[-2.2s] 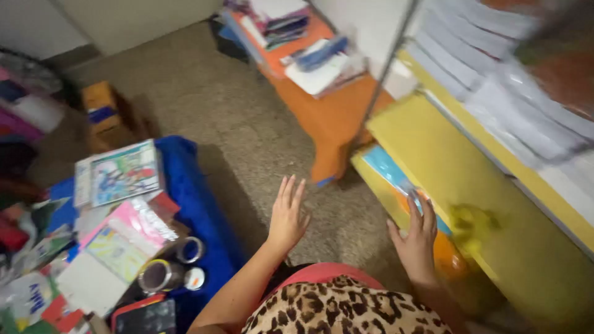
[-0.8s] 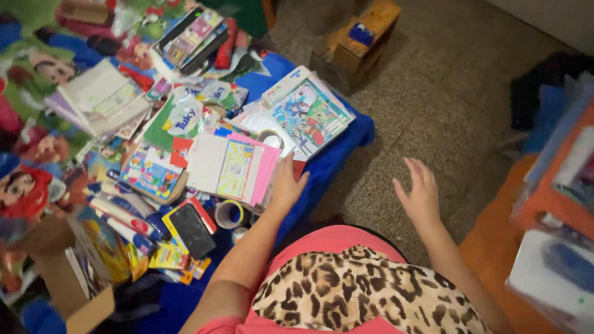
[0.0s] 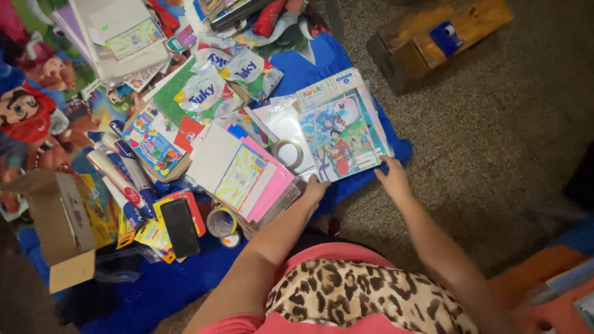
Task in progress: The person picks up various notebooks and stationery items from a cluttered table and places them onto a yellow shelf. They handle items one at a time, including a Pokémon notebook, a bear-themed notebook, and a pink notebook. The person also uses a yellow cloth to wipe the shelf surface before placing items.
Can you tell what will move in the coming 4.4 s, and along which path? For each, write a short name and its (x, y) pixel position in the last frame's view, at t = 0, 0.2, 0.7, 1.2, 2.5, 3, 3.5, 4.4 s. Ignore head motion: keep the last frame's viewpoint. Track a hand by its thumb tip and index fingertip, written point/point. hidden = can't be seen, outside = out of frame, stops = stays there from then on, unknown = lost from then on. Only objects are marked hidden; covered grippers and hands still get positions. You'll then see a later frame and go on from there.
One Piece anime notebook: (342, 138) (339, 141) (344, 146) (370, 149) outside outside outside outside
left hand: (338, 177)/(321, 171) (331, 180)/(319, 179) (325, 176)/(321, 177) (343, 177)/(341, 177) outside outside outside outside
right hand: (375, 171)/(381, 157) (369, 168)/(376, 152) (371, 166)/(376, 165) (401, 176)/(406, 169) outside outside outside outside

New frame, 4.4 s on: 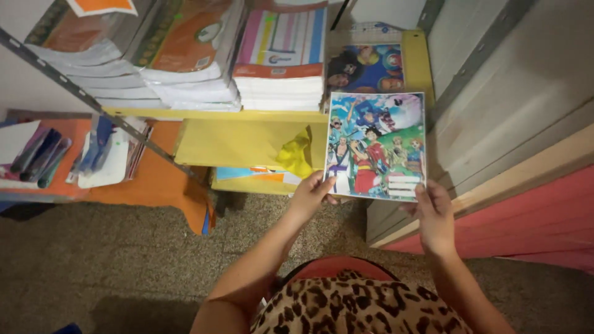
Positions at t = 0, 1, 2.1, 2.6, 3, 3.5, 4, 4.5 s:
One Piece anime notebook: (375, 146) (367, 86) stops
left hand: (332, 180)/(334, 181) (338, 121)/(336, 132) (325, 136)/(325, 151) (220, 218)/(225, 222) (142, 266)/(147, 266) outside outside outside
right hand: (421, 186)/(418, 180) (406, 128)/(413, 118) (400, 134)/(414, 122) (347, 187)/(355, 168) (246, 194)/(253, 174) (116, 242)/(119, 220) (31, 294)/(24, 276) outside

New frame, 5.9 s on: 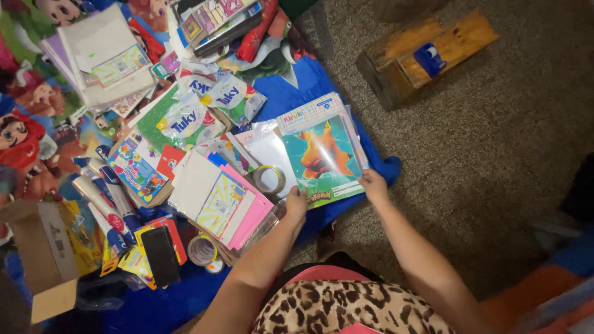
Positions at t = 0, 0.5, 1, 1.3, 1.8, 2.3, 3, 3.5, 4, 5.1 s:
Pokémon Charizard notebook: (323, 161) (345, 180) (362, 269) outside outside outside outside outside outside outside
left hand: (306, 187)/(304, 187) (314, 198)/(315, 196) (316, 254)/(318, 251) (318, 318)/(322, 315) outside outside outside outside outside outside
right hand: (355, 177)/(358, 170) (377, 207)/(383, 199) (373, 323)/(386, 314) outside outside outside outside outside outside outside

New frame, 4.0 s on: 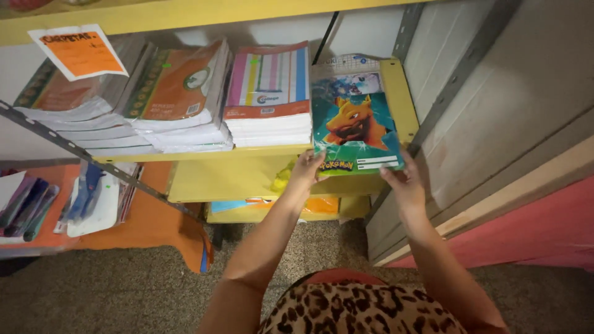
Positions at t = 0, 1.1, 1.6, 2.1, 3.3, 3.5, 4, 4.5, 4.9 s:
Pokémon Charizard notebook: (355, 132) (350, 108) stops
left hand: (324, 150)/(320, 152) (329, 145)/(330, 154) (301, 191)/(304, 201) (254, 265)/(256, 268) outside outside outside outside outside
right hand: (381, 166)/(400, 147) (387, 139)/(400, 130) (377, 182)/(385, 167) (361, 229)/(373, 205) (127, 304)/(125, 272) (92, 326)/(84, 297) outside outside outside

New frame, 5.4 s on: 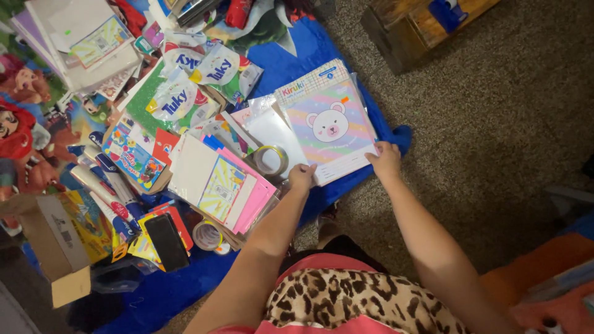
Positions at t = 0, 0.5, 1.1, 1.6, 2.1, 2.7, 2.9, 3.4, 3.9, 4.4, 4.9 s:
pastel bear notebook: (328, 123) (328, 125) (332, 134) (387, 215) outside outside outside outside outside outside outside
left hand: (316, 163)/(309, 169) (314, 164)/(312, 171) (307, 174)/(304, 172) (325, 234)/(324, 227) outside outside outside outside outside outside outside
right hand: (365, 154)/(376, 145) (367, 158)/(385, 153) (379, 167)/(383, 162) (404, 283)/(411, 273) outside outside outside outside outside outside outside

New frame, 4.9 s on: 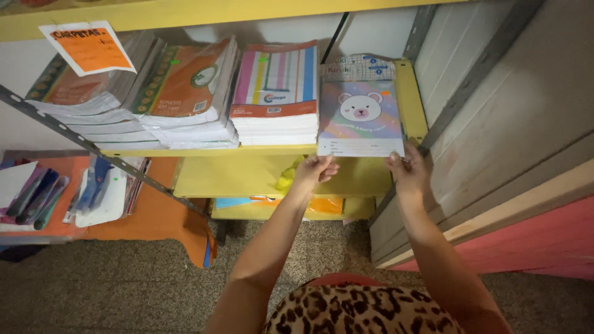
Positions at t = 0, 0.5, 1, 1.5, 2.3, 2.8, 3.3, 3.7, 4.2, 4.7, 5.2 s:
pastel bear notebook: (359, 109) (358, 100) (352, 96) (352, 96) hidden hidden hidden hidden hidden hidden hidden
left hand: (331, 154)/(331, 160) (327, 146)/(333, 155) (314, 171)/(318, 180) (256, 246)/(262, 255) outside outside outside outside outside outside outside
right hand: (394, 152)/(405, 141) (393, 143)/(404, 133) (380, 179)/(389, 165) (364, 225)/(373, 201) (196, 259)/(198, 233) (97, 310)/(91, 286) outside outside outside outside outside

